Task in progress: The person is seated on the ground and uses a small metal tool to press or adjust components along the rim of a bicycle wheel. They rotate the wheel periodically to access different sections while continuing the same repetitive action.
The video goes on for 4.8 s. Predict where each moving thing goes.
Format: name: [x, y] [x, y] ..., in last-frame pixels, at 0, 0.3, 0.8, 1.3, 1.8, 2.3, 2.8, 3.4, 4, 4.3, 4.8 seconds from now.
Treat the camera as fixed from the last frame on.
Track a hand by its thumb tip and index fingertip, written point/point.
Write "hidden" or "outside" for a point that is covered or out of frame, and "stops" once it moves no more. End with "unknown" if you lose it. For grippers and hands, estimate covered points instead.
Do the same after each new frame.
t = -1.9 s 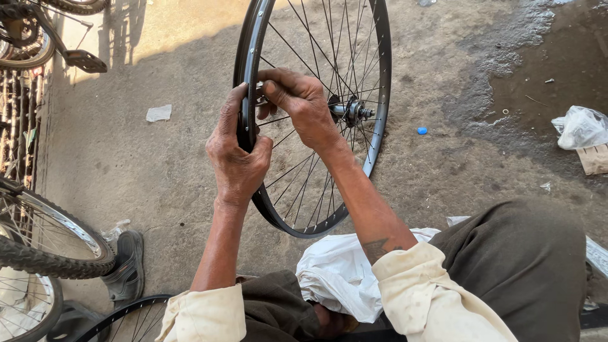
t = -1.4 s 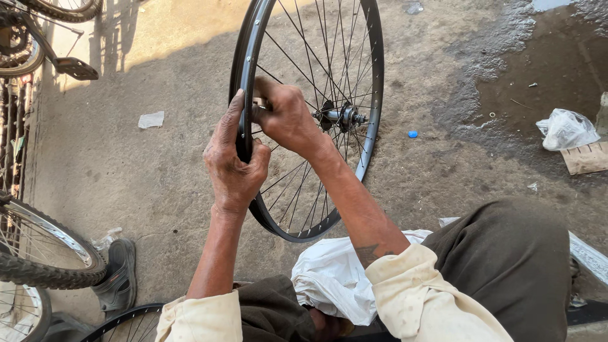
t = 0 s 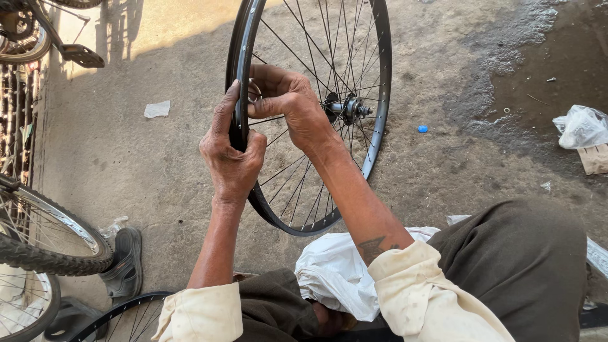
small round metal spoke wrench: [254, 91] [254, 93] [267, 68] [279, 88] [257, 87] [255, 90] [251, 91] [251, 88] [250, 94] stops
left hand: [252, 138]/[233, 85] [253, 135]/[231, 85] [269, 138]/[230, 94] [265, 133]/[246, 78] [253, 136]/[236, 82] [252, 137]/[231, 84] [249, 138]/[233, 86] [251, 138]/[236, 83] [247, 138]/[233, 85] [246, 140]/[226, 90] [245, 137]/[225, 88]
right hand: [250, 110]/[242, 78] [241, 107]/[248, 83] [267, 80]/[267, 73] [285, 99]/[281, 90] [266, 82]/[257, 76] [258, 74]/[248, 73] [259, 103]/[249, 85] [260, 97]/[246, 82] [244, 98]/[237, 79] [245, 110]/[239, 72] [248, 106]/[249, 88]

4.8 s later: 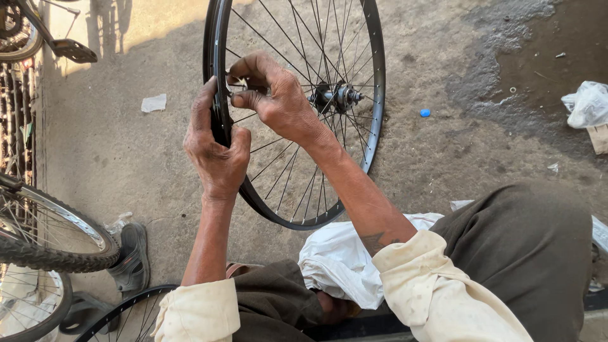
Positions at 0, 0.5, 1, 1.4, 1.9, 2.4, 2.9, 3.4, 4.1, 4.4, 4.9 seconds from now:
small round metal spoke wrench: [237, 87] [235, 85] [240, 79] [251, 68] [272, 80] [229, 82] [231, 83] [229, 87] [228, 87] [230, 77] [233, 74]
left hand: [235, 131]/[211, 80] [236, 134]/[215, 79] [239, 127]/[219, 77] [259, 139]/[211, 94] [235, 127]/[216, 68] [226, 133]/[205, 78] [227, 132]/[206, 75] [223, 133]/[202, 82] [224, 137]/[205, 82] [223, 131]/[204, 75] [235, 132]/[198, 76]
right hand: [236, 99]/[235, 80] [244, 88]/[225, 74] [235, 102]/[238, 90] [252, 85]/[249, 82] [275, 91]/[271, 85] [237, 82]/[229, 78] [229, 87]/[223, 56] [218, 102]/[219, 76] [226, 98]/[211, 83] [224, 92]/[220, 66] [235, 81]/[237, 81]

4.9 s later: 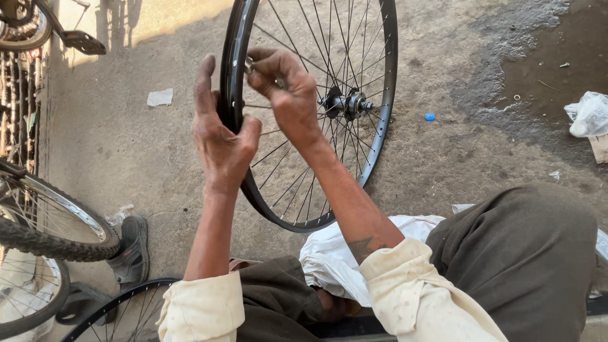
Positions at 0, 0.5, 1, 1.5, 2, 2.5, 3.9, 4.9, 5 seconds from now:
black spoked bicycle wheel: [320, 101] [318, 85] [321, 86] [322, 88] [322, 88] [324, 89] [324, 89] [330, 81] [330, 83]
small round metal spoke wrench: [250, 66] [293, 97] [244, 73] [246, 77] [245, 74] [249, 80] [247, 78] [268, 46] [286, 25]
left hand: [249, 123]/[217, 65] [240, 117]/[222, 69] [241, 114]/[223, 66] [241, 118]/[223, 69] [244, 117]/[227, 67] [242, 122]/[228, 66] [244, 122]/[228, 68] [271, 144]/[246, 89] [262, 134]/[237, 75]
right hand: [251, 73]/[253, 72] [296, 100]/[293, 98] [260, 85]/[254, 81] [252, 58]/[244, 67] [253, 77]/[248, 75] [246, 86]/[238, 73] [254, 92]/[238, 66] [280, 47]/[280, 47] [294, 41]/[295, 39]

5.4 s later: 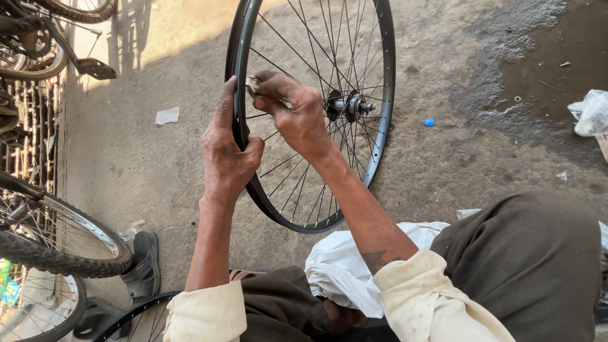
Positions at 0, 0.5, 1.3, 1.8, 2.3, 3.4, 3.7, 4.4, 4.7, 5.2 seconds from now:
small round metal spoke wrench: [252, 88] [239, 94] [243, 93] [247, 86] [238, 91] [277, 59] [267, 87] [243, 92] [245, 104] [255, 90]
left hand: [249, 143]/[226, 78] [245, 142]/[218, 84] [244, 140]/[220, 82] [243, 141]/[220, 81] [241, 142]/[218, 83] [258, 136]/[238, 84] [258, 136]/[239, 84] [244, 136]/[223, 88] [248, 138]/[227, 92] [253, 135]/[231, 87]
right hand: [264, 101]/[260, 92] [247, 101]/[245, 93] [243, 99]/[240, 82] [241, 97]/[234, 80] [243, 96]/[231, 80] [287, 72]/[284, 63] [280, 101]/[272, 94] [252, 101]/[244, 85] [238, 99]/[241, 92] [250, 95]/[244, 81]

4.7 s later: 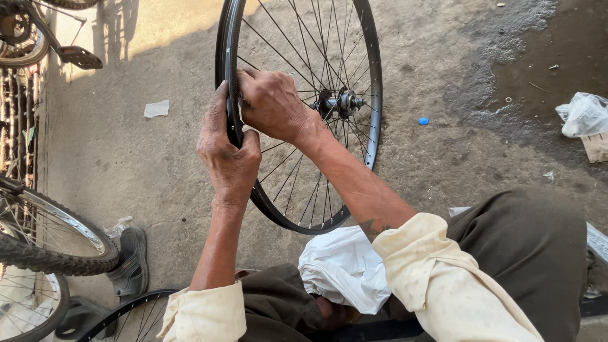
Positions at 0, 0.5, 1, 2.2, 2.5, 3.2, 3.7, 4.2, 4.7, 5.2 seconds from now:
black spoked bicycle wheel: [312, 101] [313, 95] [313, 97] [316, 102] [318, 102] [326, 93] [327, 95] [323, 98] stops
small round metal spoke wrench: [239, 98] [251, 83] [250, 82] [255, 84] [256, 82] [267, 77] [268, 87] [280, 108] [266, 108] [263, 107]
left hand: [243, 133]/[222, 84] [248, 130]/[226, 79] [248, 123]/[228, 70] [258, 124]/[234, 73] [260, 123]/[238, 72] [264, 116]/[246, 61] [239, 121]/[230, 84] [231, 115]/[228, 84] [229, 117]/[225, 87] [241, 111]/[235, 81]
right hand: [232, 93]/[236, 85] [246, 88]/[240, 73] [256, 88]/[242, 62] [259, 89]/[243, 79] [256, 83]/[243, 69] [272, 76]/[267, 62] [270, 92]/[269, 75] [286, 99]/[276, 90] [269, 96]/[261, 90] [268, 111]/[253, 95]

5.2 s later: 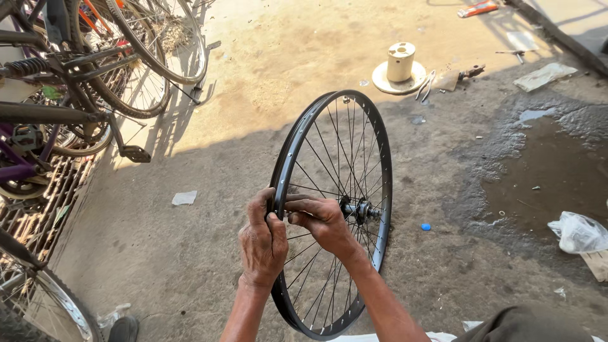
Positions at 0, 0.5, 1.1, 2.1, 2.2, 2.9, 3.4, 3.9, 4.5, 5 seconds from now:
small round metal spoke wrench: [288, 214] [291, 207] [295, 197] [291, 189] [288, 194] [300, 182] [313, 173] [313, 200] [290, 202] [288, 202]
left hand: [269, 216]/[268, 192] [278, 213]/[275, 190] [290, 229]/[275, 191] [284, 220]/[276, 180] [281, 222]/[275, 183] [287, 218]/[280, 179] [300, 223]/[289, 196] [283, 224]/[278, 198] [282, 229]/[273, 197] [280, 231]/[274, 198]
right hand: [291, 216]/[281, 204] [278, 207]/[279, 192] [286, 201]/[289, 189] [277, 192]/[271, 188] [291, 201]/[273, 186] [289, 188]/[293, 177] [312, 159]/[304, 159] [317, 208]/[316, 204] [298, 194]/[290, 190] [288, 211]/[290, 204]

